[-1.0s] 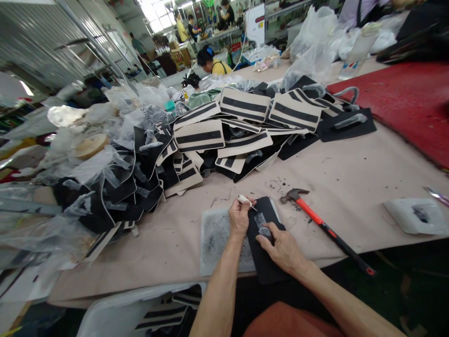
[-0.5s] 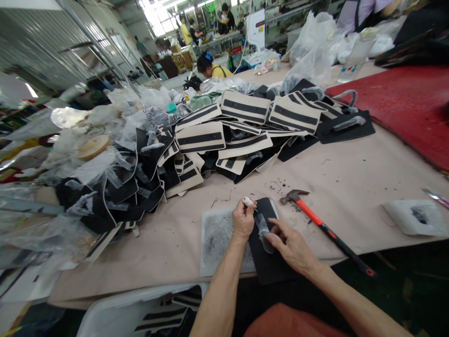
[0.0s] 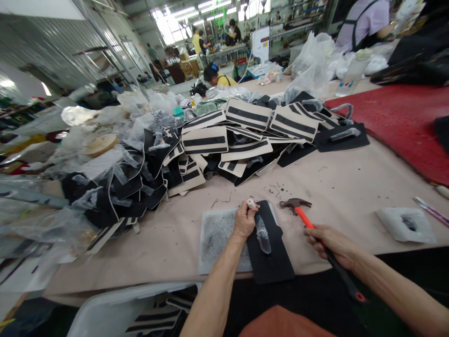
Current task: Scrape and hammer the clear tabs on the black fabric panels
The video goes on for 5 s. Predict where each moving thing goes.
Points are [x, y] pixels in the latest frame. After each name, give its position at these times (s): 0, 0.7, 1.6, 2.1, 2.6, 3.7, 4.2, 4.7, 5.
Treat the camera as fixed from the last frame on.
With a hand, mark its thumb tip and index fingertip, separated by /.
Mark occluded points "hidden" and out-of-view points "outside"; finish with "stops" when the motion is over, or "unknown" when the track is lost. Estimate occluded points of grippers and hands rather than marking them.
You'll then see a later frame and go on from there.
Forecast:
claw hammer with red and black handle: [314, 232] [289, 206] [306, 218] [313, 228] [313, 228] [313, 228] [313, 228] [314, 232] [311, 203]
white-handled awl: [252, 205] [255, 207] [254, 206] [254, 206] [232, 182] [251, 201] [255, 203] [257, 203] [261, 205]
left hand: [256, 207]/[256, 205] [257, 211]/[259, 209] [257, 212]/[260, 200] [262, 208]/[257, 206] [242, 185]/[241, 183] [254, 199]/[254, 200] [259, 203]/[259, 203] [262, 205]/[261, 204] [265, 208]/[266, 205]
right hand: [306, 228]/[308, 234] [289, 210]/[297, 218] [296, 225]/[289, 215] [262, 231]/[252, 227] [265, 229]/[254, 223] [265, 230]/[264, 224] [264, 232]/[264, 222] [311, 234]/[314, 235] [309, 209]/[308, 219]

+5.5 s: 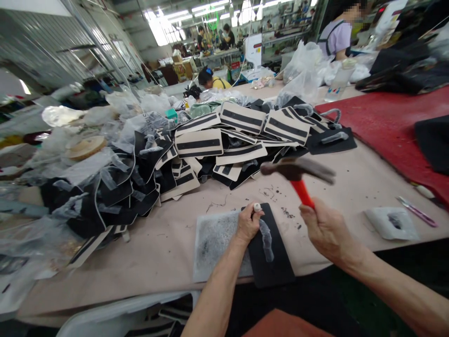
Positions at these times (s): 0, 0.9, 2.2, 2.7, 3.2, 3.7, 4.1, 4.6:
claw hammer with red and black handle: [308, 204] [301, 221] [308, 229] stops
white-handled awl: [257, 208] [256, 208] [209, 220] [209, 219] [211, 218] [214, 216] [238, 212] [238, 207]
black fabric panel with clear tab: [269, 245] [269, 245] [163, 267] hidden hidden hidden hidden hidden
black fabric panel with clear tab and striped back: [242, 154] [242, 154] [242, 154] [242, 154] [256, 170] [264, 250] [267, 251] [263, 246]
left hand: [260, 213]/[261, 211] [260, 214]/[261, 203] [215, 219]/[217, 223] [215, 216]/[217, 221] [217, 216]/[218, 221] [222, 214]/[221, 217] [243, 210]/[242, 212] [242, 205]/[241, 206]
right hand: [299, 210]/[304, 219] [292, 226]/[289, 217] [197, 245]/[186, 235] [234, 161]/[236, 157] [254, 192]/[248, 184] [276, 252]/[265, 247] [271, 241]/[264, 225] [256, 237]/[257, 225]

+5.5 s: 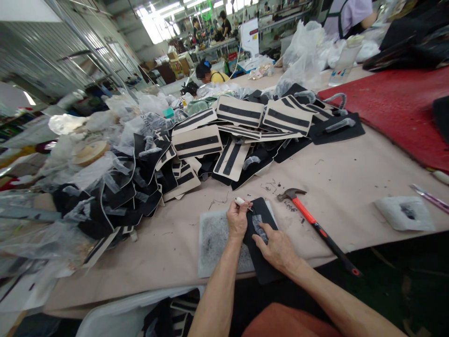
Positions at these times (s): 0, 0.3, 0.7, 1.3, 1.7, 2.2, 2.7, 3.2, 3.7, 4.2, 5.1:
claw hammer with red and black handle: [312, 221] [312, 221] [311, 221] [283, 208] [284, 207] [298, 205] [318, 226] stops
white-handled awl: [242, 203] [245, 203] [248, 203] [251, 207] [251, 207] [251, 205] [250, 206] [249, 198] [222, 199] [250, 203] [255, 208]
black fabric panel with clear tab and striped back: [266, 241] [267, 242] [268, 242] [268, 242] [268, 242] [268, 242] [269, 244] [268, 246] [267, 232] [273, 246] [274, 247]
left hand: [246, 202]/[246, 202] [251, 204]/[249, 206] [252, 205]/[253, 203] [254, 209]/[256, 207] [254, 208]/[256, 208] [254, 209]/[256, 207] [254, 209]/[255, 201] [257, 195]/[248, 196] [227, 199]/[227, 200] [252, 202]/[252, 202] [261, 209]/[258, 208]
right hand: [257, 235]/[259, 225] [260, 235]/[262, 222] [311, 224]/[313, 223] [283, 209]/[294, 215] [283, 209]/[294, 217] [297, 211]/[305, 222] [265, 230]/[253, 223] [259, 231]/[250, 224] [267, 228]/[265, 215] [260, 234]/[262, 227] [261, 235]/[262, 224]

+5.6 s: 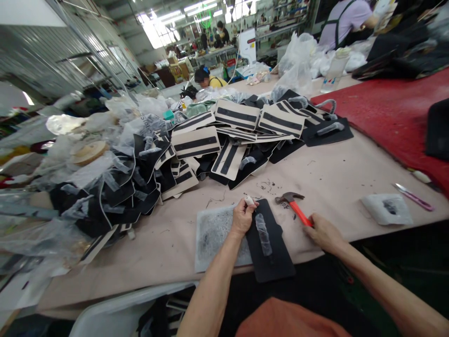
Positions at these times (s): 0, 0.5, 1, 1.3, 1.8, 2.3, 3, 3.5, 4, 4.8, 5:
claw hammer with red and black handle: [308, 223] [298, 200] [288, 207] [290, 209] [308, 218] stops
white-handled awl: [250, 201] [255, 205] [255, 209] [254, 208] [253, 205] [253, 207] [239, 207] [230, 207] [222, 209] [237, 196] [242, 196]
black fabric panel with clear tab and striped back: [269, 241] [269, 241] [269, 241] [269, 241] [269, 241] [268, 245] [192, 220] hidden hidden hidden hidden
black fabric panel with clear tab: [248, 165] [248, 165] [248, 165] [248, 165] [248, 165] [248, 165] [248, 165] [251, 171] [254, 178] [262, 233] [263, 234]
right hand: [305, 225]/[307, 227] [294, 207]/[301, 214] [286, 208]/[296, 216] [286, 212]/[296, 217] [279, 221]/[270, 210] [260, 224]/[250, 220] [219, 200]/[211, 190] unknown

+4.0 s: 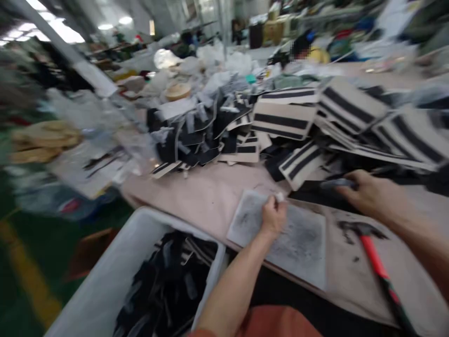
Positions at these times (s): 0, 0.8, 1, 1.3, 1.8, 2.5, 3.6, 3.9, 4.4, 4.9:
claw hammer with red and black handle: [379, 268] [379, 268] [379, 268] [379, 268] [379, 268] [429, 245] [387, 246] [398, 273] stops
white-handled awl: [280, 198] [308, 196] [313, 198] [312, 200] [315, 204] [321, 208] [321, 208] [322, 208] [321, 207] [305, 174]
black fabric panel with clear tab: [335, 187] [311, 246] [312, 247] [311, 248] [318, 251] [320, 252] [320, 252] [320, 252] [316, 253] [311, 226]
left hand: [286, 202]/[284, 207] [317, 200]/[311, 196] [320, 200]/[314, 197] [319, 201]/[314, 199] [321, 209]/[319, 207] [322, 215]/[325, 214] [322, 215]/[325, 215] [323, 216]/[331, 205] [333, 215]/[324, 210] [320, 177]/[308, 175]
right hand: [332, 179]/[333, 182] [306, 237]/[311, 228] [309, 237]/[310, 229] [309, 238]/[310, 230] [328, 240]/[322, 232] [431, 253]/[409, 261] [388, 248]/[384, 264] [352, 252]/[340, 230] [315, 242]/[303, 231] [331, 233]/[327, 220]

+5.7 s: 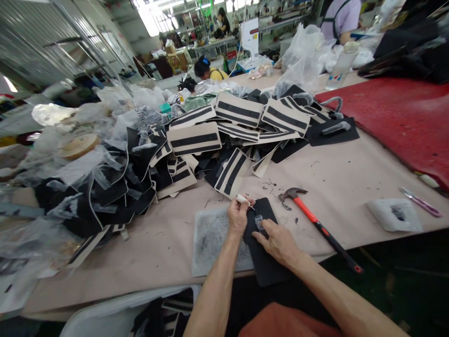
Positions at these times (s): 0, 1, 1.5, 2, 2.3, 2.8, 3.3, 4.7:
claw hammer with red and black handle: [314, 220] [311, 217] [309, 195] [290, 211] [290, 211] [306, 216] [308, 220] [308, 220]
white-handled awl: [243, 200] [256, 205] [256, 204] [255, 208] [255, 207] [255, 204] [254, 205] hidden
left hand: [248, 200]/[247, 199] [258, 209]/[259, 203] [258, 210]/[260, 206] [258, 210]/[260, 208] [258, 209]/[260, 207] [258, 210]/[258, 198] [260, 209]/[260, 205] unknown
right hand: [255, 233]/[261, 232] [300, 216]/[303, 209] [307, 205]/[307, 215] [292, 212]/[301, 219] [294, 212]/[302, 218] [295, 219]/[291, 210] [265, 224]/[258, 221] [196, 205]/[199, 193]

